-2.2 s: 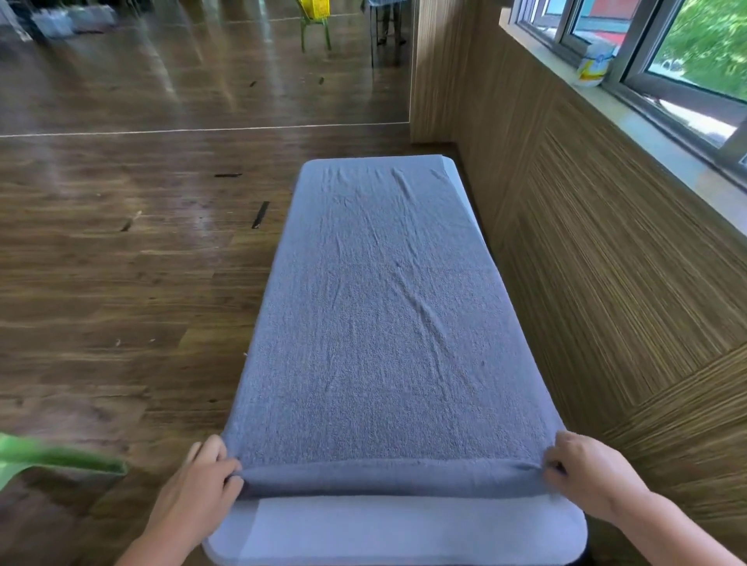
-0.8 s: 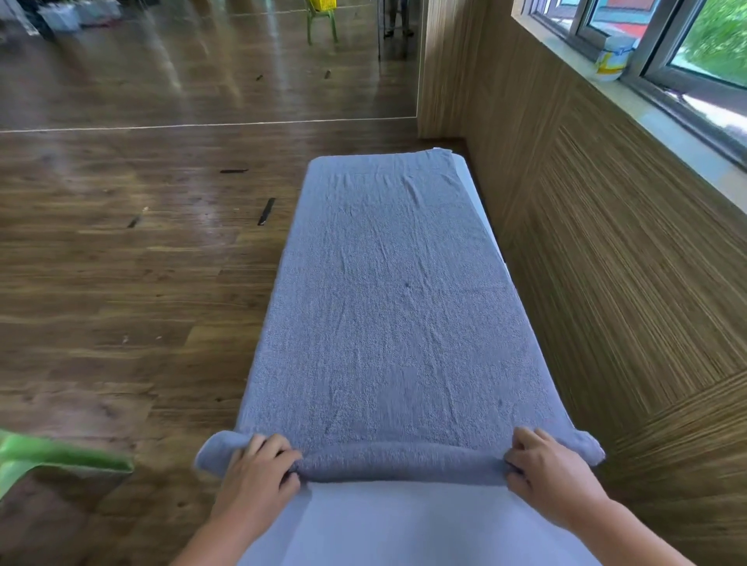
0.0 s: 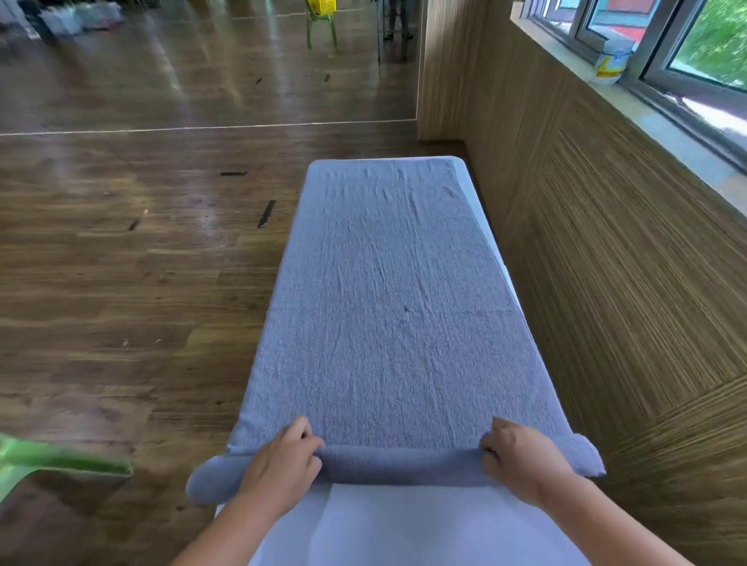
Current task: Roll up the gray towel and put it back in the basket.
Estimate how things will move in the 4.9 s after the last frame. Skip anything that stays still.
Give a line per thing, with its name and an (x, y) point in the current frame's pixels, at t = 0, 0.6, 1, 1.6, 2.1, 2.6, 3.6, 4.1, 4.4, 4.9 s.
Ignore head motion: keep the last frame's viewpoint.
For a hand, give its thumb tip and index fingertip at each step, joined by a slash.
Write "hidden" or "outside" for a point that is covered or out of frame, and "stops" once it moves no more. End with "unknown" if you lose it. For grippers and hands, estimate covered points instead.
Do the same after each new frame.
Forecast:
gray towel: (397, 333) (396, 341) (395, 339) (395, 347) (392, 346) (393, 349) (393, 360) (393, 361) (392, 353) (391, 365)
left hand: (314, 450)/(314, 453) (303, 476)/(304, 475) (298, 488)/(310, 459) (294, 497)/(308, 466) (298, 478)/(309, 454) (297, 461)/(304, 449) (297, 474)/(296, 467) (296, 480)/(293, 476) (292, 449)/(298, 441) (288, 468)/(291, 462)
right hand: (485, 446)/(489, 453) (491, 455)/(496, 459) (507, 485)/(495, 471) (509, 507)/(498, 486) (502, 475)/(491, 456) (498, 456)/(494, 455) (501, 461)/(507, 466) (496, 484)/(507, 477) (491, 438)/(490, 437) (497, 449)/(498, 450)

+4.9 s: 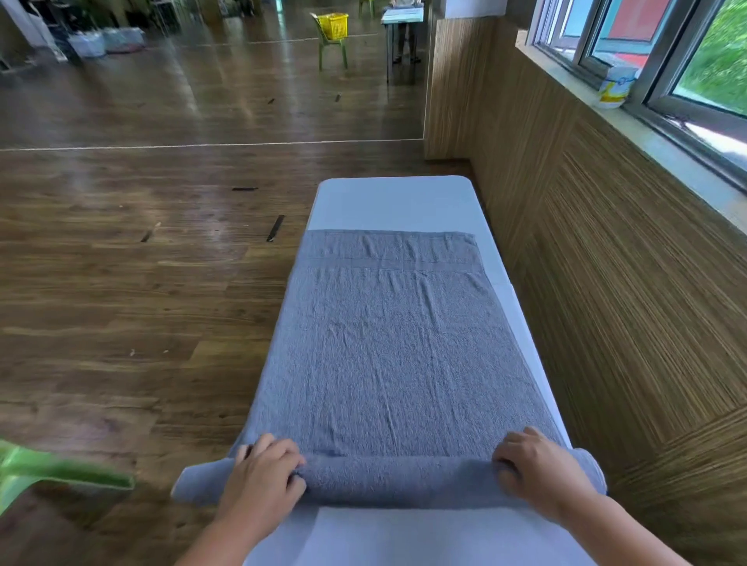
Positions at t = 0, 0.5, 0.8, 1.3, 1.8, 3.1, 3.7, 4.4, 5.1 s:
gray towel: (398, 382) (400, 385) (396, 377) (396, 383) (396, 389) (392, 395) (390, 400) stops
left hand: (293, 484)/(296, 479) (292, 495)/(292, 486) (300, 473)/(305, 458) (293, 467)/(304, 448) (293, 478)/(301, 463) (298, 468)/(296, 464) (298, 484)/(300, 466) (293, 471)/(292, 455) (288, 453)/(288, 447)
right hand: (504, 471)/(505, 471) (498, 481)/(505, 480) (496, 470)/(492, 461) (493, 452)/(489, 452) (491, 466)/(498, 469) (487, 457)/(492, 460) (486, 456)/(488, 459) (485, 446)/(476, 443) (482, 449)/(475, 443)

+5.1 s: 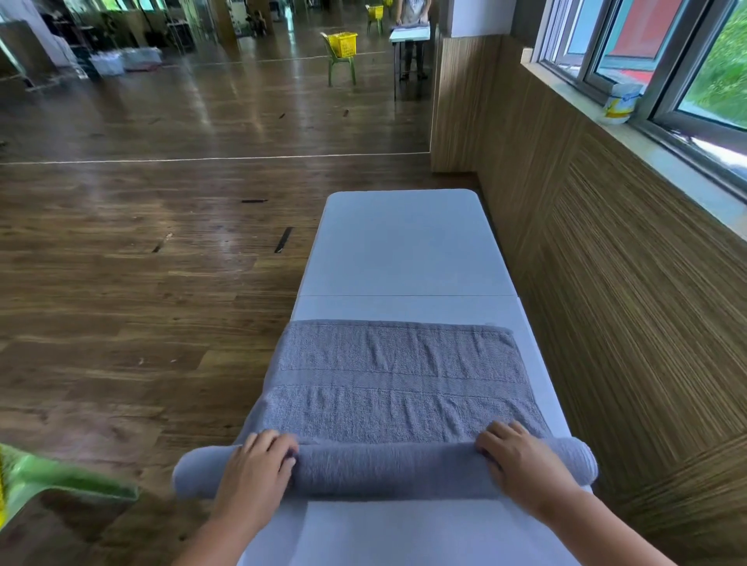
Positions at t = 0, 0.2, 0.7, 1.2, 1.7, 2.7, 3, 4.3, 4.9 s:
gray towel: (394, 418) (394, 417) (393, 424) (394, 432) (395, 446) (389, 441) (388, 435) (393, 455) (398, 447)
left hand: (294, 466)/(294, 459) (301, 518)/(304, 473) (304, 477)/(304, 460) (294, 477)/(301, 456) (292, 498)/(293, 482) (294, 461)/(288, 468) (312, 456)/(306, 445) (304, 441)/(309, 435) (384, 480)/(398, 446)
right hand: (490, 465)/(483, 458) (491, 500)/(484, 475) (485, 489)/(479, 467) (488, 456)/(486, 455) (491, 480)/(491, 473) (483, 434)/(479, 445) (482, 457)/(470, 435) (500, 438)/(487, 435) (445, 487)/(426, 443)

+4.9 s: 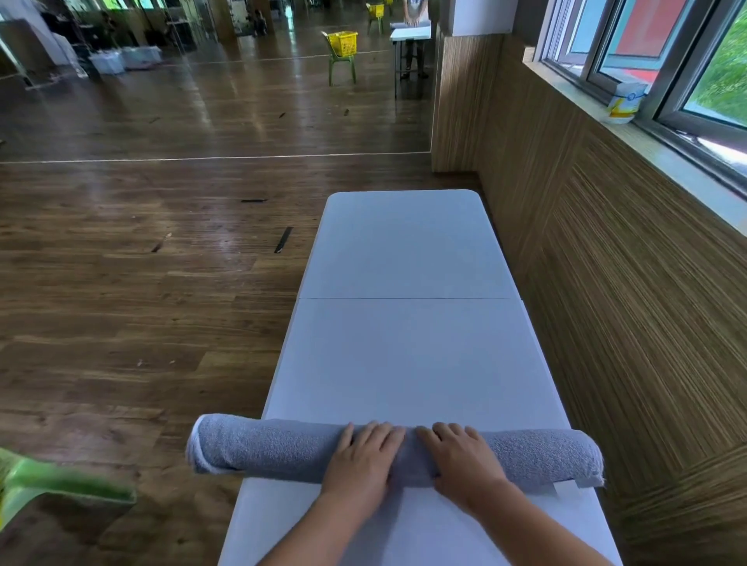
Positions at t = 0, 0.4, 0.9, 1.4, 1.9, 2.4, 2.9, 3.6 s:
gray towel: (399, 455) (401, 443) (414, 422) (443, 459) (447, 455) (356, 427) outside outside
left hand: (385, 489)/(400, 454) (285, 447)/(282, 402) (409, 435)/(393, 438) (445, 489)/(445, 453) (395, 479)/(409, 405) (305, 481)/(303, 390) outside outside
right hand: (448, 496)/(428, 451) (516, 459)/(520, 422) (417, 447)/(441, 419) (469, 515)/(445, 441) (496, 479)/(472, 406) (417, 429)/(380, 366) outside outside

